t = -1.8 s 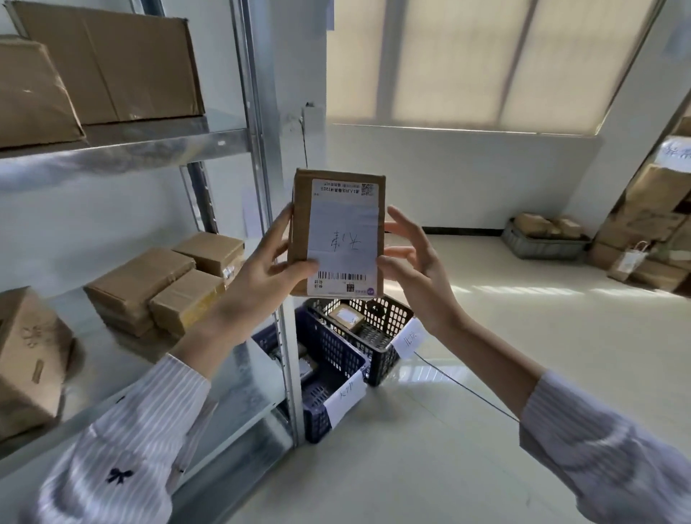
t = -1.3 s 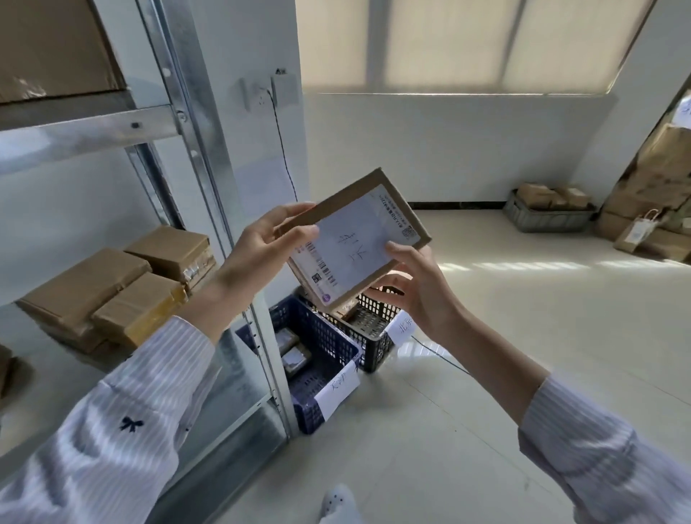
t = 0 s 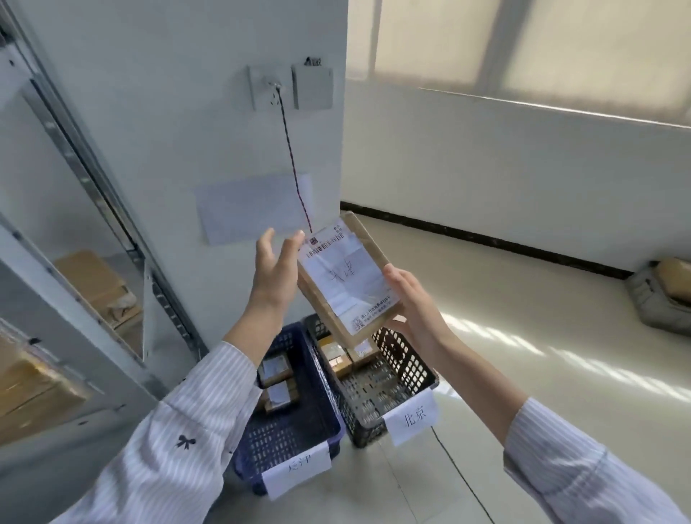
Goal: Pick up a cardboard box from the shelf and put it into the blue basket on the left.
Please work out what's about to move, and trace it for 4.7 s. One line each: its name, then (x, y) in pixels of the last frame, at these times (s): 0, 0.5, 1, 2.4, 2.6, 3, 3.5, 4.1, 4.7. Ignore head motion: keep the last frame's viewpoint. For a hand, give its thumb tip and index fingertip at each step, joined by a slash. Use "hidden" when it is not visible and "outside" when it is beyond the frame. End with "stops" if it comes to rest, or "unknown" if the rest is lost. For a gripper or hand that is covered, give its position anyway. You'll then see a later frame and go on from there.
small cardboard box with pale blue label: (348, 279) (308, 270) (273, 271) (269, 385) (267, 396) (262, 412) (264, 425) stops
left hand: (302, 231)/(276, 223) (300, 292)/(268, 255) (264, 291)/(248, 284) (262, 406)/(256, 403) (263, 416)/(255, 412) (261, 433)/(250, 431) (263, 447)/(255, 441) (271, 441)/(265, 434) (271, 457)/(259, 433)
right hand: (384, 272)/(372, 275) (335, 272)/(321, 278) (302, 281)/(295, 273) (288, 397)/(284, 394) (283, 406)/(280, 403) (274, 421)/(274, 415) (277, 433)/(275, 424) (271, 434)/(261, 417) (276, 445)/(258, 429)

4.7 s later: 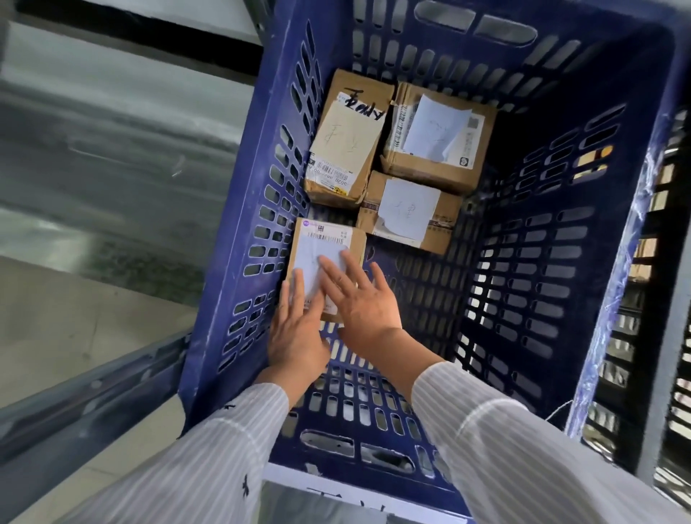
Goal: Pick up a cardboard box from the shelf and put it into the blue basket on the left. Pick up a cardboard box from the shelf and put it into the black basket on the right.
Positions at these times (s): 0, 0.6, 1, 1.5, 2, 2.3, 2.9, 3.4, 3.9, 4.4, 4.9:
small cardboard box with pale blue label: (325, 268) (325, 268) (325, 295) (325, 295) (325, 295) (325, 295) (325, 295) (325, 295) hidden hidden hidden
left hand: (314, 334)/(316, 268) (296, 329)/(319, 272) (296, 321)/(314, 263) (449, 200)/(445, 106) unknown
right hand: (335, 321)/(319, 261) (349, 313)/(334, 256) (330, 276)/(346, 228) (532, 86)/outside unknown

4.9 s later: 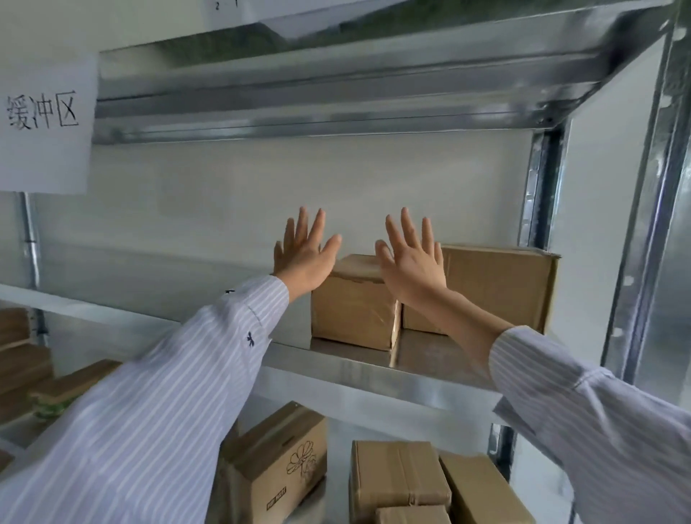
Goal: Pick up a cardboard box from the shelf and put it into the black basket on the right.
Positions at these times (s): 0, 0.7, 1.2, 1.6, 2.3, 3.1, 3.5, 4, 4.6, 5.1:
cardboard box with cream label marked 1180: (356, 303) (354, 297) (326, 246) (332, 256) (338, 287) (311, 269) (300, 269) (358, 354) hidden hidden
left hand: (336, 234)/(320, 208) (338, 269)/(341, 284) (305, 267)/(312, 233) (307, 265)/(318, 243) (316, 262)/(315, 280) (277, 296)/(308, 253) (269, 278)/(298, 253) (308, 361)/(350, 317) outside unknown
right hand: (381, 243)/(387, 217) (388, 278)/(390, 289) (368, 279)/(367, 249) (373, 278)/(366, 267) (389, 281)/(372, 300) (362, 291)/(363, 254) (351, 290)/(353, 255) (447, 424)/(438, 333) unknown

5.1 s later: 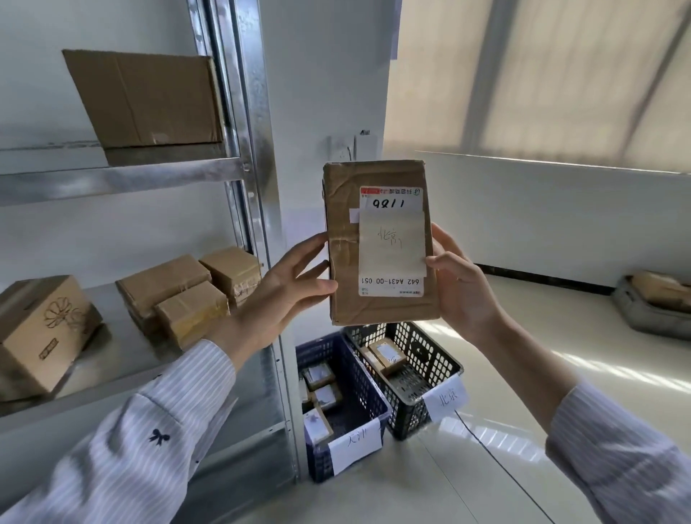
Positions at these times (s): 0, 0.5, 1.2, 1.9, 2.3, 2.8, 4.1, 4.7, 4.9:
cardboard box with cream label marked 1180: (380, 242) (413, 202) (415, 180) (439, 168) (436, 183) (418, 213) (403, 332) (402, 368) (401, 373)
left hand: (334, 286)/(334, 234) (382, 237)/(383, 210) (394, 209)/(390, 192) (412, 199)/(406, 186) (413, 213)/(401, 203) (399, 238)/(392, 232) (389, 334)/(389, 343) (392, 366)/(391, 374) (393, 373)/(393, 377)
right hand: (424, 263)/(408, 220) (437, 231)/(427, 207) (430, 205)/(423, 191) (438, 188)/(430, 178) (434, 203)/(427, 193) (423, 226)/(415, 221) (414, 331)/(408, 331) (411, 363)/(408, 363) (410, 368)/(407, 369)

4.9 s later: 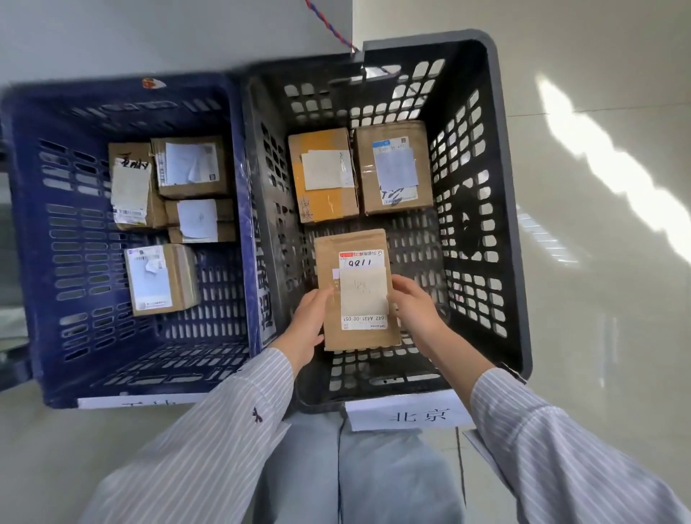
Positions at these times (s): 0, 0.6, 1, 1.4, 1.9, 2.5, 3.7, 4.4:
cardboard box with cream label marked 1180: (357, 290) (345, 268) (337, 264) (334, 258) (333, 255) (335, 255) (335, 277) (335, 277)
left hand: (331, 287)/(332, 288) (326, 266)/(332, 266) (331, 270)/(334, 265) (342, 288)/(326, 250) (345, 281)/(326, 249) (336, 279)/(333, 250) (309, 117)/(307, 23) unknown
right hand: (389, 293)/(386, 276) (370, 273)/(371, 257) (357, 270)/(365, 249) (342, 278)/(345, 246) (344, 276)/(345, 244) (343, 295)/(340, 257) (357, 126)/(412, 2) unknown

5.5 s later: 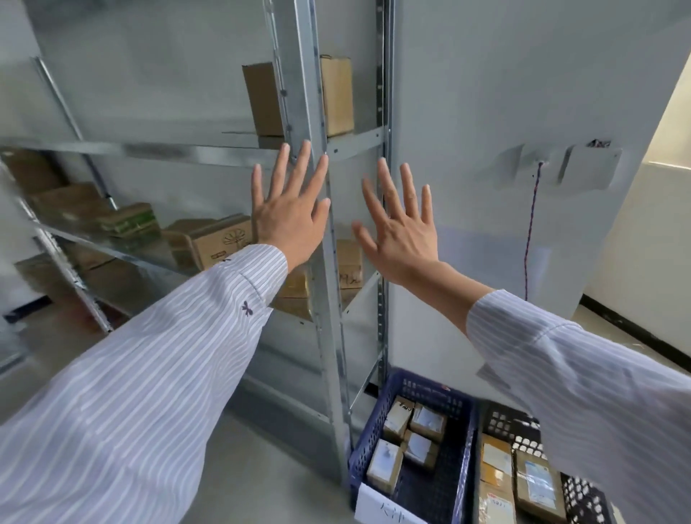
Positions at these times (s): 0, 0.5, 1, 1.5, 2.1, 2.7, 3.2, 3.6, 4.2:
large plain cardboard box: (297, 97) (297, 97) (297, 97) (297, 97) (297, 97) (285, 99) (258, 88) (262, 115) (255, 106)
left hand: (328, 192)/(322, 147) (191, 129)/(180, 74) (196, 116)/(183, 78) (200, 100)/(193, 68) (240, 89)/(240, 60) (217, 64)/(249, 89) (202, 70)/(221, 89) (203, 86)/(230, 108) (195, 75)/(222, 102)
right hand: (355, 218)/(366, 172) (208, 148)/(216, 95) (215, 103)/(216, 55) (221, 88)/(222, 53) (278, 66)/(286, 31) (297, 41)/(326, 75) (284, 92)/(275, 83) (279, 83)/(273, 103) (280, 107)/(271, 100)

